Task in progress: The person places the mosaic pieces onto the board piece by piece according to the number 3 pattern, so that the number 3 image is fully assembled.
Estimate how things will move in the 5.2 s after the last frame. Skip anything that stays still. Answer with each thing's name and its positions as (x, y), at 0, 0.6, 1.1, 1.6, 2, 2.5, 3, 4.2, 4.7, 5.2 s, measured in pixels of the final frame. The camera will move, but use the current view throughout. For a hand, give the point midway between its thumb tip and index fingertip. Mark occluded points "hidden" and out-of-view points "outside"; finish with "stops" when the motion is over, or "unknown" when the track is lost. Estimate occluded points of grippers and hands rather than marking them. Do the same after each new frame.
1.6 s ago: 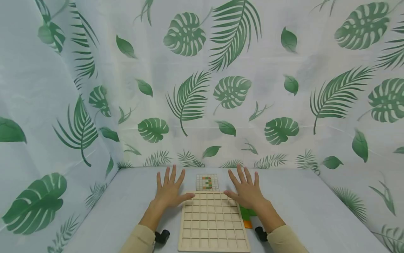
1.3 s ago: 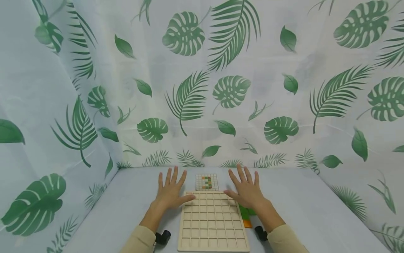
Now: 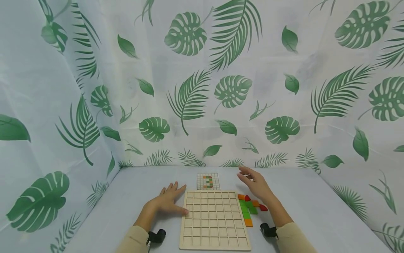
orange square tile: (241, 197) (241, 197) (241, 197) (240, 196) (239, 194) (236, 188) (228, 187) (208, 191) (206, 197) (204, 201)
right hand: (244, 172) (244, 184) (246, 195) (246, 196) (245, 192) (241, 184) (234, 186) (215, 192) (212, 197) (211, 201)

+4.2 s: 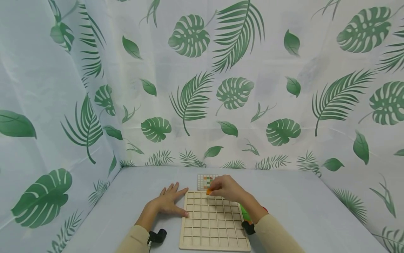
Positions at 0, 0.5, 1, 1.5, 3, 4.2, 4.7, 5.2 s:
orange square tile: (209, 192) (206, 197) (204, 201) stops
right hand: (215, 192) (213, 198) (212, 201) (211, 201) (211, 199) (234, 186) (239, 189) (244, 196)

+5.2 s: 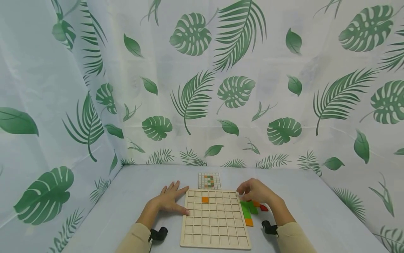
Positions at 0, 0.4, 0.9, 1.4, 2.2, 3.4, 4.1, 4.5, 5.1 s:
green square tile: (244, 204) (244, 204) (243, 202) (242, 202) (239, 191) (220, 193) (217, 197) (215, 199) (213, 200)
right hand: (244, 195) (247, 200) (248, 202) (248, 202) (242, 189) (226, 193) (223, 197) (221, 200) (220, 201)

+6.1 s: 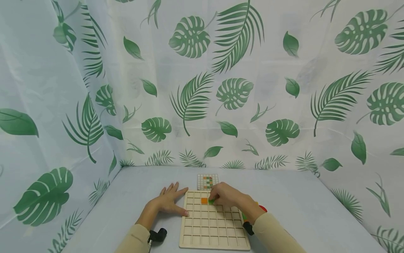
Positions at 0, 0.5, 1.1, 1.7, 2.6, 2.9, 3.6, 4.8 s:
right hand: (218, 201) (218, 201) (222, 193) (229, 184) (239, 184) (241, 184) (247, 186) (253, 197)

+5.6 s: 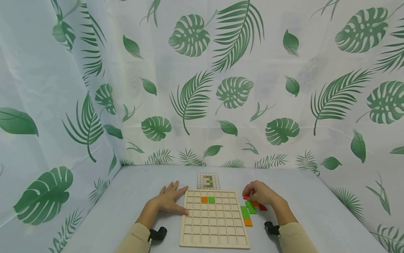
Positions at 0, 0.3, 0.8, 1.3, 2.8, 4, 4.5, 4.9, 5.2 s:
red quarter-circle tile: (246, 197) (247, 197) (247, 194) (243, 190) (222, 193) (220, 200) stops
right hand: (252, 197) (252, 197) (252, 196) (248, 191) (227, 191) (225, 198) stops

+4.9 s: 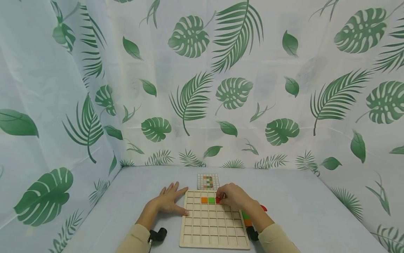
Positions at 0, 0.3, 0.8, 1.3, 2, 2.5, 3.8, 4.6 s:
right hand: (225, 201) (224, 201) (224, 201) (224, 192) (233, 187) (237, 187) (250, 194) (254, 202)

